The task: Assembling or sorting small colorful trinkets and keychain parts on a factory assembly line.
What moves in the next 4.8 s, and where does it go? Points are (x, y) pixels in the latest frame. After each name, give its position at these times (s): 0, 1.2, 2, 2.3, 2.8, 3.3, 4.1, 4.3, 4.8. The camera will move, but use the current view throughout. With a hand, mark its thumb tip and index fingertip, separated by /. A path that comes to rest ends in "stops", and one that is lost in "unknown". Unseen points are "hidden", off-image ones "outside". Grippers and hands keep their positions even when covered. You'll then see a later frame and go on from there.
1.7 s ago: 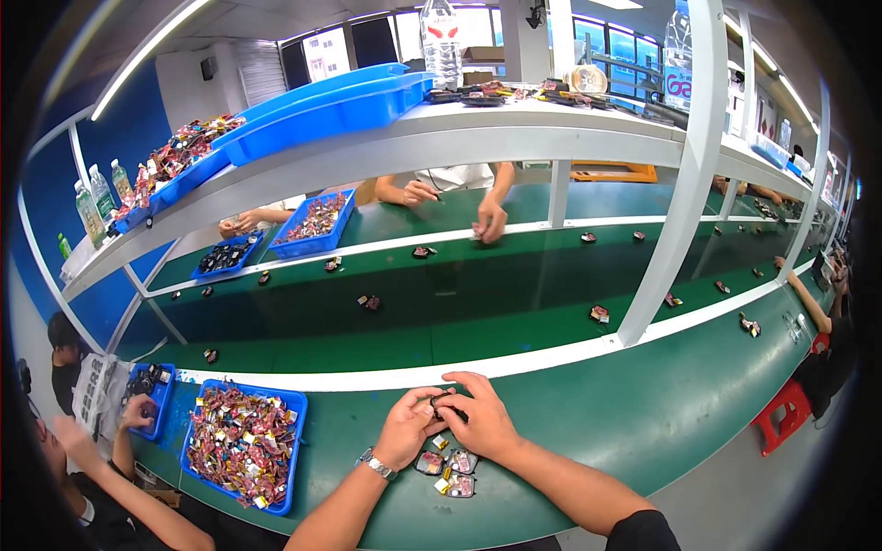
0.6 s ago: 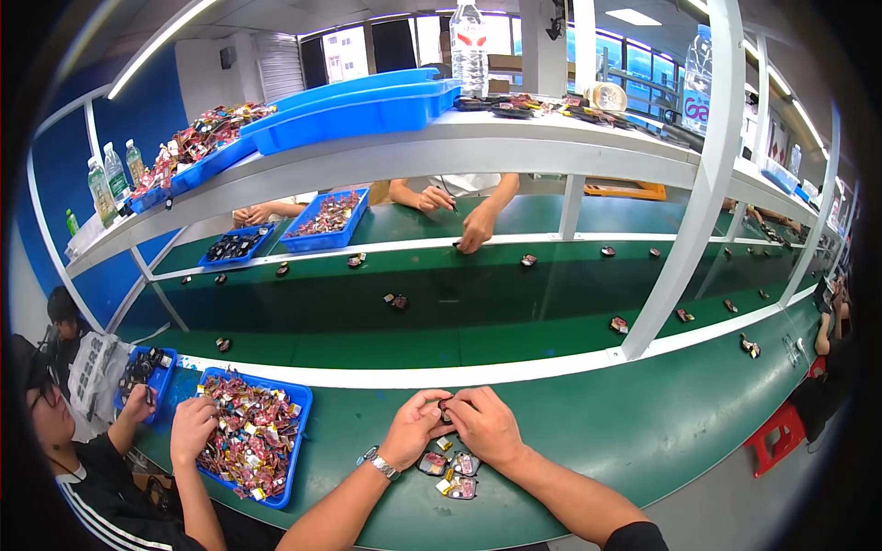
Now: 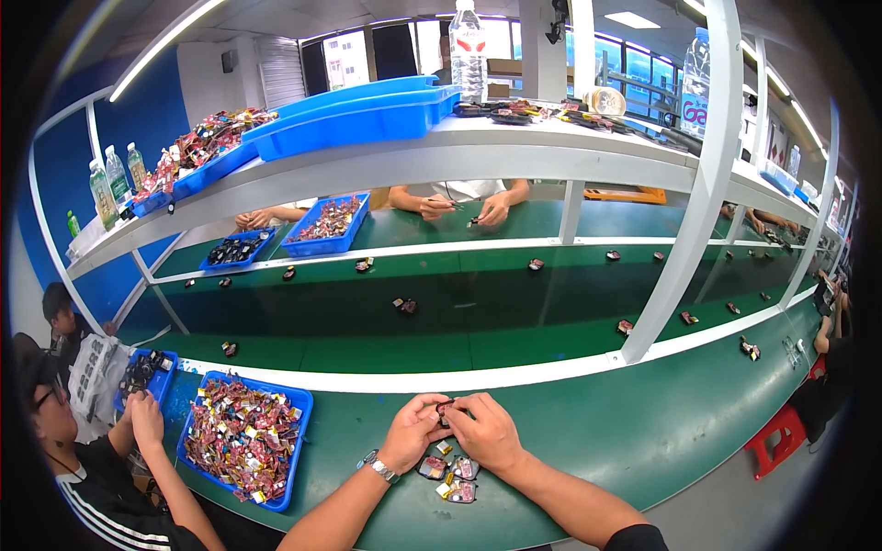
black casing with red circuit board: (445, 413) (502, 343) (541, 336) stops
black casing with red circuit board: (405, 306) (405, 306) (391, 312) (302, 407) (434, 439) (445, 418) (462, 418) stops
left hand: (437, 415)/(445, 400) (425, 404)/(430, 390) (436, 402)/(441, 394) (416, 391)/(432, 395) (434, 414)/(446, 395) (439, 418)/(449, 401) stops
right hand: (454, 418)/(451, 412) (493, 351)/(501, 329) (447, 318)/(464, 289) (459, 396)/(460, 348) (462, 432)/(448, 410) (455, 433)/(453, 424) (451, 428)/(450, 421) (449, 427)/(448, 421) (448, 427)/(441, 418)

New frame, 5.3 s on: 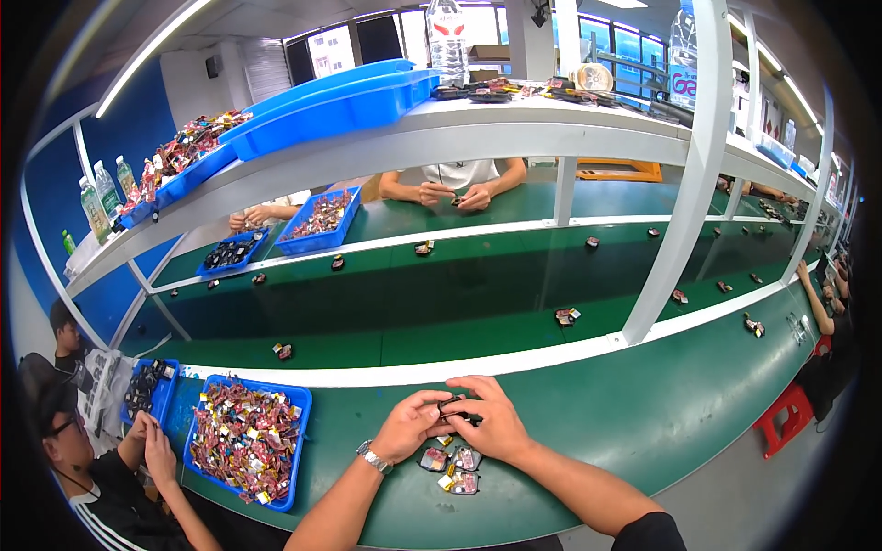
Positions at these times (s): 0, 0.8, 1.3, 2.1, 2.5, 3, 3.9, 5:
black casing with red circuit board: (452, 408) (435, 406) (439, 405) (440, 409) (437, 404) (476, 325) (487, 320) (487, 320)
black casing with red circuit board: (471, 431) (471, 431) (471, 431) (471, 431) (471, 431) (471, 431) (472, 398) (440, 398)
left hand: (436, 409)/(447, 396) (437, 405)/(447, 390) (440, 406)/(451, 392) (440, 406)/(450, 391) (437, 403)/(444, 388) (429, 393)/(433, 378) (444, 401)/(450, 386) (433, 403)/(442, 384)
right hand: (455, 416)/(448, 408) (456, 413)/(449, 403) (459, 415)/(453, 402) (460, 411)/(453, 401) (449, 415)/(447, 400) (481, 328)/(488, 313) (475, 414)/(479, 375) (461, 416)/(450, 393)

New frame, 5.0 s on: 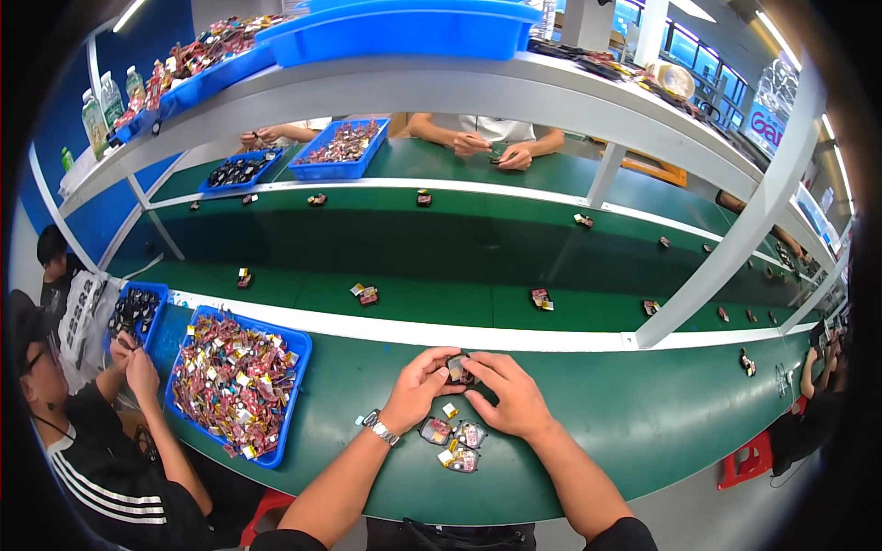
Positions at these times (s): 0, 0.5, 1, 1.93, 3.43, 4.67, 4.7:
black casing with red circuit board: (459, 369) (468, 380) (474, 381) (477, 381) (479, 379) (475, 389) (476, 389)
left hand: (446, 369)/(458, 350) (458, 376)/(472, 360) (458, 388)/(471, 364) (455, 378)/(466, 362) (451, 371)/(460, 358) stops

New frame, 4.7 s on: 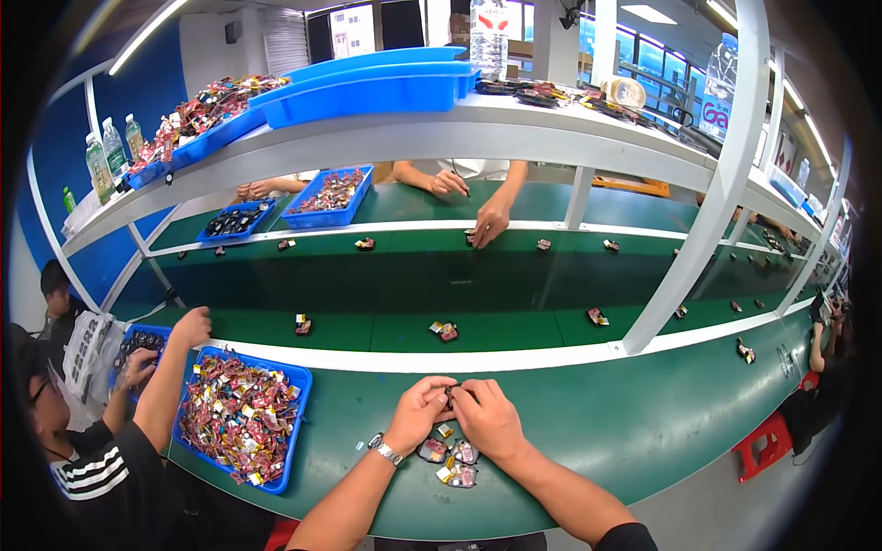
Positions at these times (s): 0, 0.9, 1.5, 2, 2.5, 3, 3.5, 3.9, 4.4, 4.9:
black casing with red circuit board: (452, 395) (449, 400) (479, 366) (610, 321) stops
black casing with red circuit board: (445, 332) (445, 332) (445, 332) (473, 335) (441, 418) (455, 396) (448, 396) (449, 395) (454, 397) (459, 397)
left hand: (445, 395)/(453, 384) (445, 396)/(454, 384) (438, 386)/(439, 371) (424, 381)/(427, 374) (443, 391)/(458, 392) (444, 398)/(452, 378) (446, 402)/(453, 384) (446, 404)/(455, 384) (447, 406)/(455, 386) (443, 398)/(451, 384)
right hand: (461, 404)/(458, 394) (465, 404)/(459, 395) (480, 365)/(482, 351) (479, 345)/(500, 326) (465, 416)/(464, 385) (460, 401)/(462, 385) (465, 405)/(468, 396) (463, 409)/(461, 402) (462, 409)/(459, 403) (456, 406)/(453, 400)

